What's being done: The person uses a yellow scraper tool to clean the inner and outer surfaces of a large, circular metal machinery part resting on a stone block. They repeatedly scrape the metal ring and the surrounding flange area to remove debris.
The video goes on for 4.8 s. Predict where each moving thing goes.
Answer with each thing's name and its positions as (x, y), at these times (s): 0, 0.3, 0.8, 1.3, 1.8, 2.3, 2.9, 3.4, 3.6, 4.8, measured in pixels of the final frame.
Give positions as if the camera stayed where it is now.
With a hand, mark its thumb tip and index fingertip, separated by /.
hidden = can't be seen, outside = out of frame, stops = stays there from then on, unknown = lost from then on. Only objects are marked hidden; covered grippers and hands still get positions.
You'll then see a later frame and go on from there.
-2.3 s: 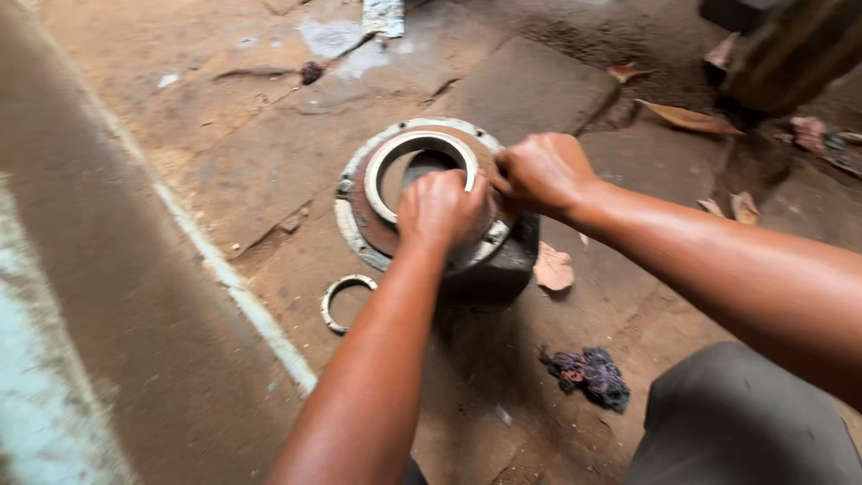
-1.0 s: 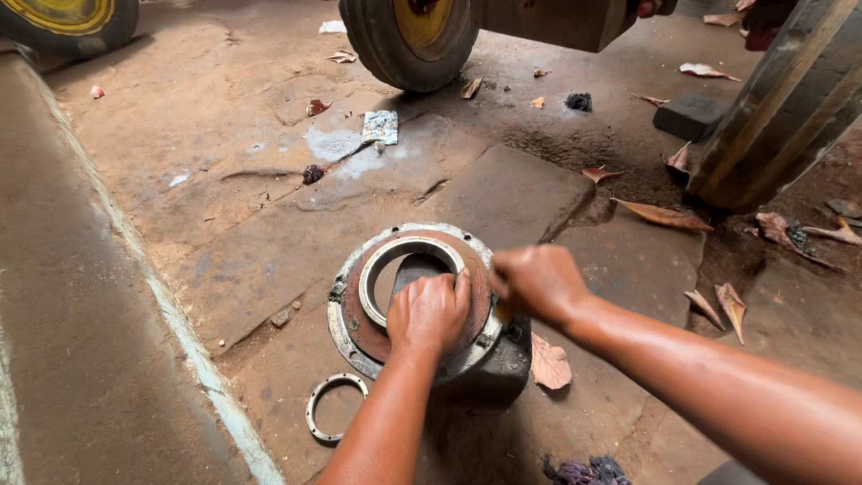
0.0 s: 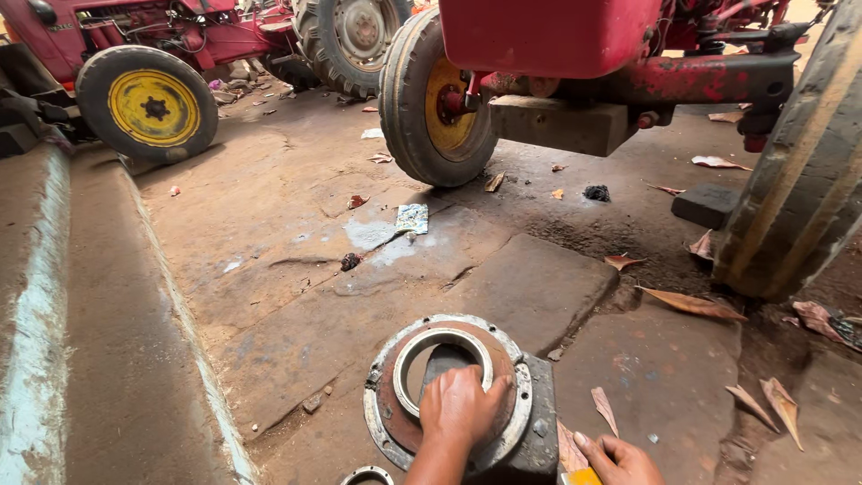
yellow scraper: (580, 476) (573, 477) (542, 415) (571, 330) (566, 352) (561, 375) (535, 395) (542, 356) (531, 367) (542, 365)
left hand: (508, 379)/(477, 390) (505, 383)/(475, 393) (513, 374)/(477, 391) (503, 371)/(488, 392) (516, 380)/(490, 390) (512, 385)/(484, 386) (510, 373)/(486, 383) (501, 358)/(479, 373) (498, 353)/(478, 370) (492, 349)/(478, 372)
right hand: (582, 433)/(594, 461) (588, 451)/(585, 460) (539, 412)/(543, 408) (566, 353)/(577, 360) (568, 345)/(576, 345) (570, 368)/(562, 361) (535, 413)/(544, 394) (547, 371)/(555, 362) (539, 376)/(528, 359) (528, 368)/(535, 359)

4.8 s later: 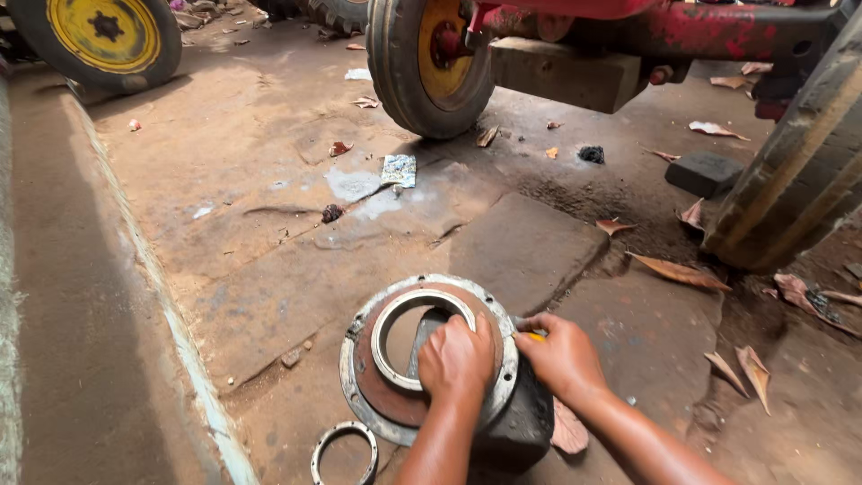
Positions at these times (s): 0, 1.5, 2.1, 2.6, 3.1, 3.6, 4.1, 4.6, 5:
yellow scraper: (531, 335) (507, 311) (520, 335) (496, 302) (527, 339) (513, 333) (497, 314) (516, 276) (516, 338)
right hand: (516, 338)/(523, 329) (496, 315)/(503, 302) (523, 334)/(522, 325) (499, 302)/(502, 295) (541, 337)/(531, 330) (526, 326)/(523, 323) (511, 303)/(510, 302) (525, 270)/(522, 270) (527, 330)/(519, 326)

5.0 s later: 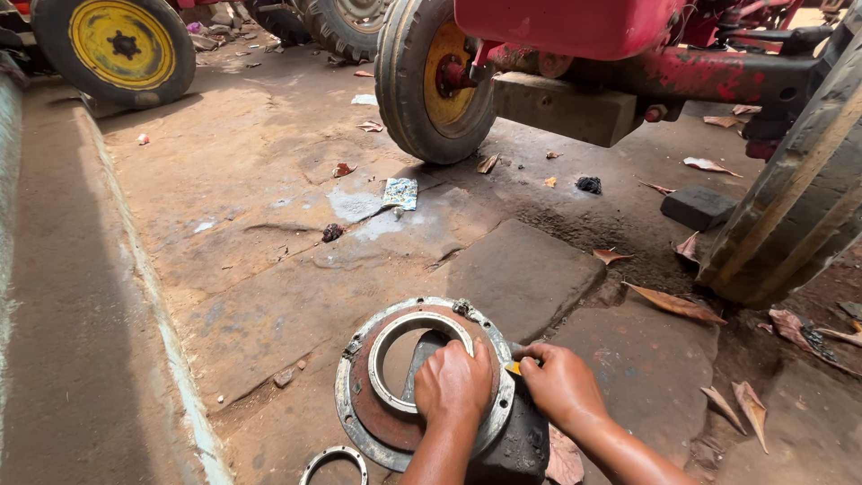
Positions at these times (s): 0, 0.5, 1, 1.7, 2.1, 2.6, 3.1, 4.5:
yellow scraper: (515, 366) (498, 330) (547, 351) (524, 378) (538, 369) (510, 363) (498, 337) (482, 308)
right hand: (527, 360)/(518, 355) (506, 323)/(504, 323) (543, 352)/(541, 331) (530, 386)/(529, 369) (528, 374)/(529, 360) (517, 367)/(508, 359) (507, 343)/(500, 341) (494, 329)/(485, 326)

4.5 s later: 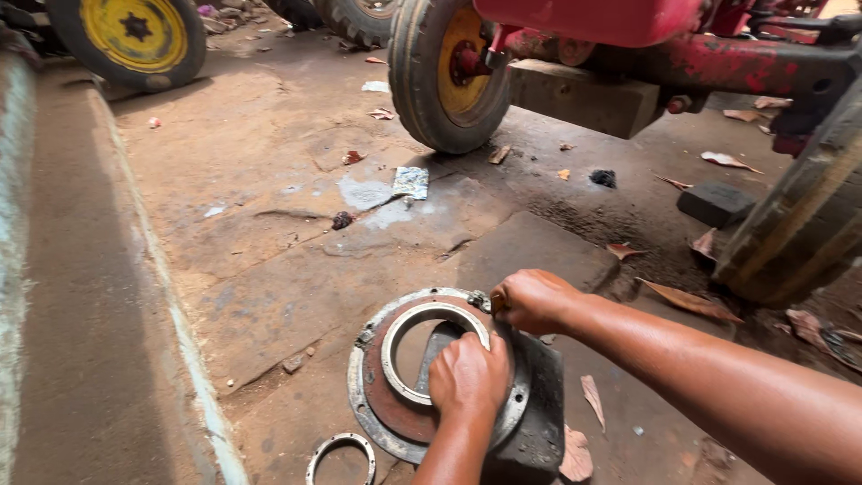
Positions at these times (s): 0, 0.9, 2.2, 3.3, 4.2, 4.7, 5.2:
yellow scraper: (498, 303) (505, 292) (519, 320) (523, 335) (531, 337) (534, 332) (525, 323)
right hand: (510, 325)/(500, 322) (511, 323)/(513, 322) (533, 342)/(527, 337) (518, 347)/(527, 344) (518, 348)/(525, 346) (519, 349)/(527, 351) (526, 356)/(536, 354)

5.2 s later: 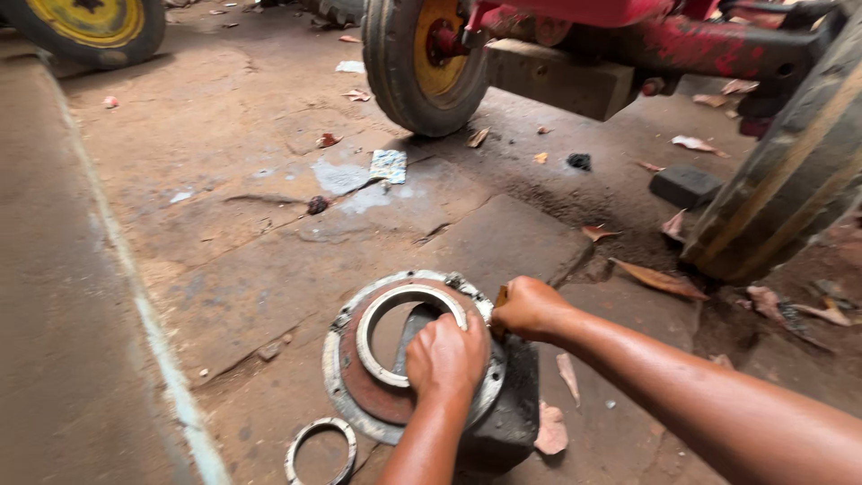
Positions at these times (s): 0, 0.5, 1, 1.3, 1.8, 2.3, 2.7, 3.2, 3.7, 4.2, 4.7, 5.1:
large circular metal flange: (414, 356) (414, 363) (409, 354) (411, 356) (413, 357) (430, 356) (430, 355) (435, 355) (437, 361) (427, 393) (423, 378) (421, 370)
yellow scraper: (500, 302) (500, 338) (504, 328) (526, 314) (547, 392) (530, 369) (523, 346) (528, 345) (532, 344) (521, 352) (526, 391) (541, 382)
left hand: (469, 312)/(454, 337) (470, 309)/(455, 339) (464, 311)/(452, 336) (463, 311)/(447, 335) (483, 334)/(449, 345) (495, 373)/(466, 367) (491, 373)/(466, 364) (493, 373)/(465, 365) (500, 366)/(469, 351) (505, 403)/(461, 384) (498, 380)/(450, 354) (492, 354)/(446, 344)
right hand: (500, 333)/(510, 331) (496, 339)/(496, 332) (493, 364)/(496, 361) (513, 337)/(514, 327) (526, 410)/(516, 407) (518, 371)/(514, 356) (518, 346)/(528, 341) (536, 270)/(519, 257) (545, 339)/(537, 328) (524, 348)/(529, 332) (536, 393)/(530, 370) (529, 397)/(533, 365)

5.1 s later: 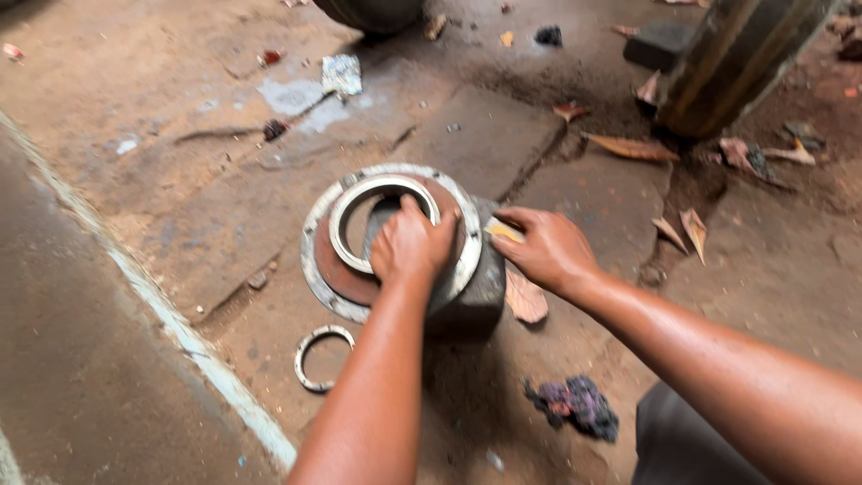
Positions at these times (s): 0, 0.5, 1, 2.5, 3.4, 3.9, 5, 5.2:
yellow scraper: (504, 230) (501, 225) (498, 234) (500, 230) (493, 219) (487, 212) (460, 175) (478, 183)
right hand: (493, 244)/(496, 218) (488, 230)/(500, 215) (488, 233)/(501, 223) (489, 225)/(503, 214) (482, 221)/(496, 210) (474, 212)/(487, 200) (462, 179)/(472, 171) (479, 187)/(486, 183)

